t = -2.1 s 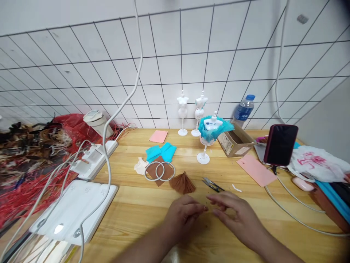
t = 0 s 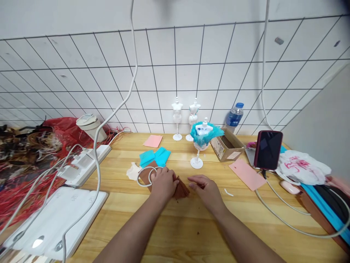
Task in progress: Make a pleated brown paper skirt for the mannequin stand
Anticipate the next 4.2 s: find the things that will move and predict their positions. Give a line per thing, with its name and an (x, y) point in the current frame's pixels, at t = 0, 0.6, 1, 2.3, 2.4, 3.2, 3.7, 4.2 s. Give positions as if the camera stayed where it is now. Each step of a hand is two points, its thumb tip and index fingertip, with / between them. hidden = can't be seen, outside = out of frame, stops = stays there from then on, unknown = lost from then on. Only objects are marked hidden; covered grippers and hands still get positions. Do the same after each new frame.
pleated brown paper skirt: (181, 189) (187, 197) (190, 197) (183, 208) (185, 210) (203, 181) (208, 162) (203, 172)
mannequin stand with blue paper top: (201, 141) (201, 141) (201, 141) (201, 141) (201, 141) (201, 141) (202, 144) (200, 158)
left hand: (177, 180)/(174, 178) (189, 189)/(191, 186) (191, 188)/(193, 187) (190, 192)/(186, 188) (191, 193)/(189, 190) (196, 171)/(191, 163) (211, 155)/(207, 146) (202, 187)/(203, 157)
right hand: (190, 183)/(187, 180) (189, 187)/(195, 173) (192, 185)/(196, 176) (190, 194)/(191, 193) (190, 194)/(192, 195) (205, 170)/(204, 170) (212, 154)/(214, 153) (208, 158)/(210, 161)

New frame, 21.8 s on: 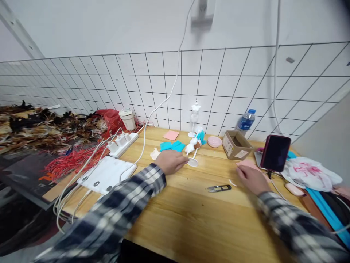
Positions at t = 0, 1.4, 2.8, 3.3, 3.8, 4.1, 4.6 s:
mannequin stand with blue paper top: (194, 145) (190, 146) (200, 142) (201, 138) (201, 138) (201, 138) (196, 141)
bare white mannequin stand: hidden (217, 116) (210, 117) stops
left hand: (172, 148)/(172, 149) (184, 170)/(185, 175) (196, 159)/(195, 156) unknown
right hand: (228, 167)/(230, 164) (208, 123)/(208, 128) (243, 184)/(236, 183) unknown

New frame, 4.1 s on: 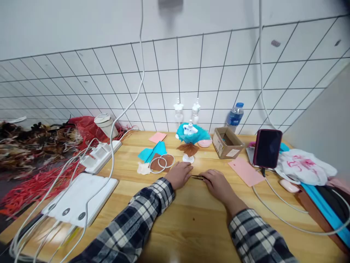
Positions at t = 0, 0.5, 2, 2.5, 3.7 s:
pleated brown paper skirt: (188, 149) (191, 154) (192, 181) (195, 185) (189, 146)
mannequin stand with blue paper top: (189, 140) (184, 145) (193, 168) (195, 169) (190, 136)
left hand: (193, 176)/(196, 168) (193, 155)/(192, 157) (181, 180)/(186, 202) (190, 188)/(189, 207) (188, 158)/(189, 158)
right hand: (206, 179)/(200, 176) (199, 156)/(200, 145) (202, 165)/(198, 161) (200, 166)/(198, 158) (212, 176)/(203, 166)

